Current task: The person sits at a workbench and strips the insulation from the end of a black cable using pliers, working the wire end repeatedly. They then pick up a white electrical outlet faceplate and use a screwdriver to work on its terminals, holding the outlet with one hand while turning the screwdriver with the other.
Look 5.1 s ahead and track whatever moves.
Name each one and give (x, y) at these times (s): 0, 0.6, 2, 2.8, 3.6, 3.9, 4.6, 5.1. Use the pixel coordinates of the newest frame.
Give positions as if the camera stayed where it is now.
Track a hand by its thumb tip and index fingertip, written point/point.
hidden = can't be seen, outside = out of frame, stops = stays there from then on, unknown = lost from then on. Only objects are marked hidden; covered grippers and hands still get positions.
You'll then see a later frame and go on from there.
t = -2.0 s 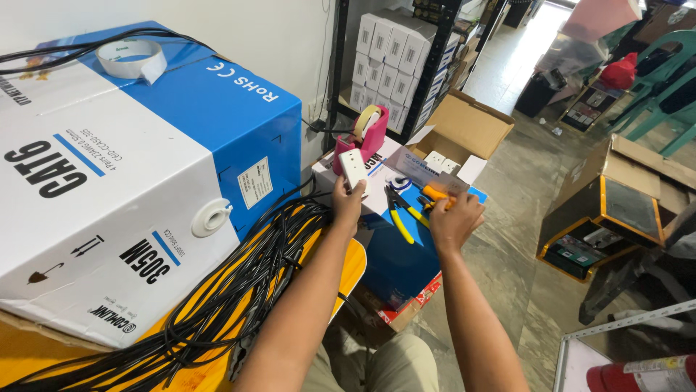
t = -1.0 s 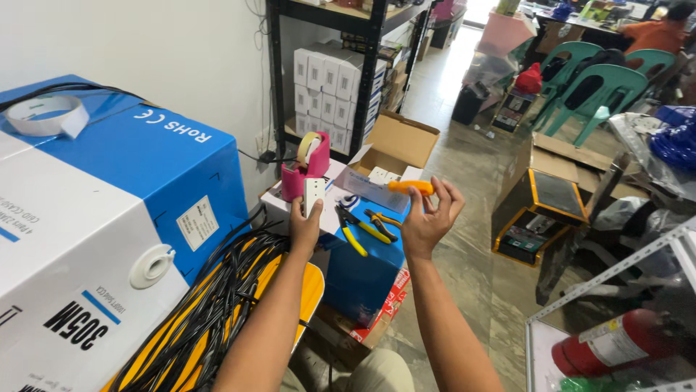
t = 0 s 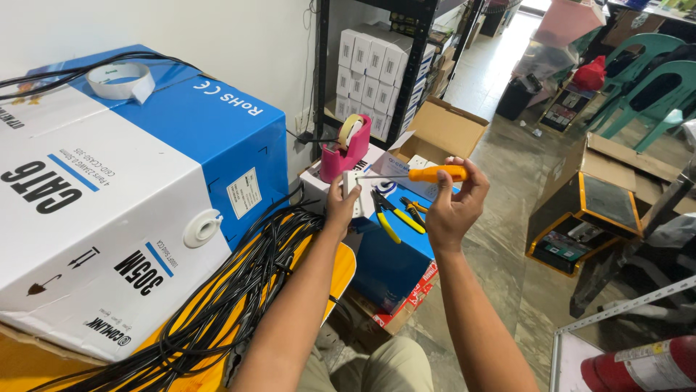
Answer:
white electrical outlet: (352, 192) (339, 185) (344, 190) (345, 191) (345, 196) (343, 196) (347, 199) (349, 202)
orange-handled screwdriver: (419, 174) (394, 173) (394, 170) (392, 173) (386, 166) (392, 159) stops
left hand: (360, 185)/(350, 172) (348, 177)/(334, 163) (351, 180)/(341, 169) (351, 181)/(338, 171) (348, 181)/(337, 174) (347, 182)/(337, 175) (352, 187)/(346, 172) (353, 188)/(353, 182)
right hand: (441, 173)/(462, 161) (413, 162)/(424, 166) (403, 166)/(411, 148) (401, 174)/(411, 152) (389, 151)/(404, 148) (376, 151)/(393, 151) (379, 160)/(399, 150) (392, 164)/(398, 144)

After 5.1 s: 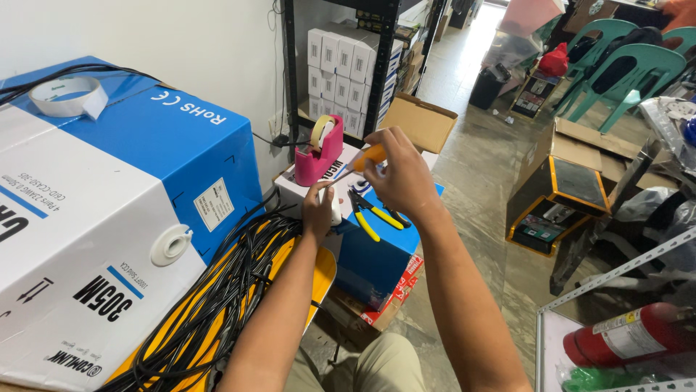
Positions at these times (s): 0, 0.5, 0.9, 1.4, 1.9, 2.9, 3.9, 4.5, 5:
white electrical outlet: (329, 203) (332, 204) (338, 204) (340, 199) (337, 200) (335, 190) (319, 177) (316, 179) (310, 179)
orange-handled screwdriver: (360, 162) (410, 167) (396, 194) (404, 197) (404, 197) (398, 193) (391, 184) (382, 186) (376, 187)
left hand: (332, 188)/(332, 182) (334, 189)/(334, 187) (341, 192)/(341, 189) (347, 196)/(345, 183) (344, 197)/(334, 177) (335, 189)/(328, 176) (336, 197)/(315, 172) (333, 195)/(313, 177) (327, 193)/(303, 177)
right hand: (366, 163)/(371, 142) (424, 162)/(436, 159) (406, 198)/(416, 194) (346, 194)/(352, 190) (370, 176)/(374, 175) (416, 205)/(421, 195) (424, 174)/(427, 173) (409, 167)/(420, 177) (406, 161)/(406, 182)

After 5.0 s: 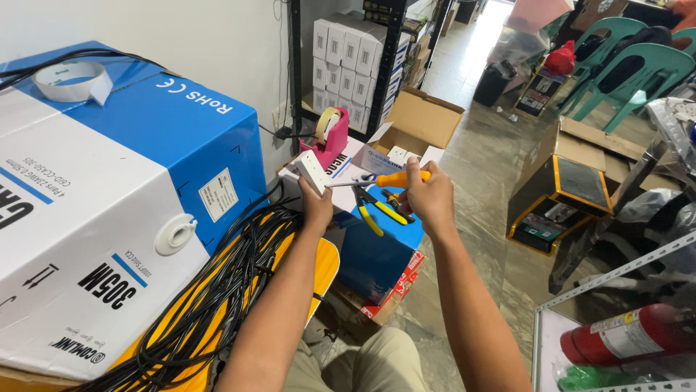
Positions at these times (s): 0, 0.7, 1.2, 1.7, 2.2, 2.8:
left hand: (330, 186)/(305, 170) (339, 186)/(319, 175) (341, 185)/(321, 175) (336, 186)/(316, 173) stops
right hand: (411, 157)/(410, 177) (400, 166)/(412, 156) (396, 166)/(416, 151) (397, 158)/(409, 163) (391, 168)/(393, 158) (385, 161)/(399, 146)

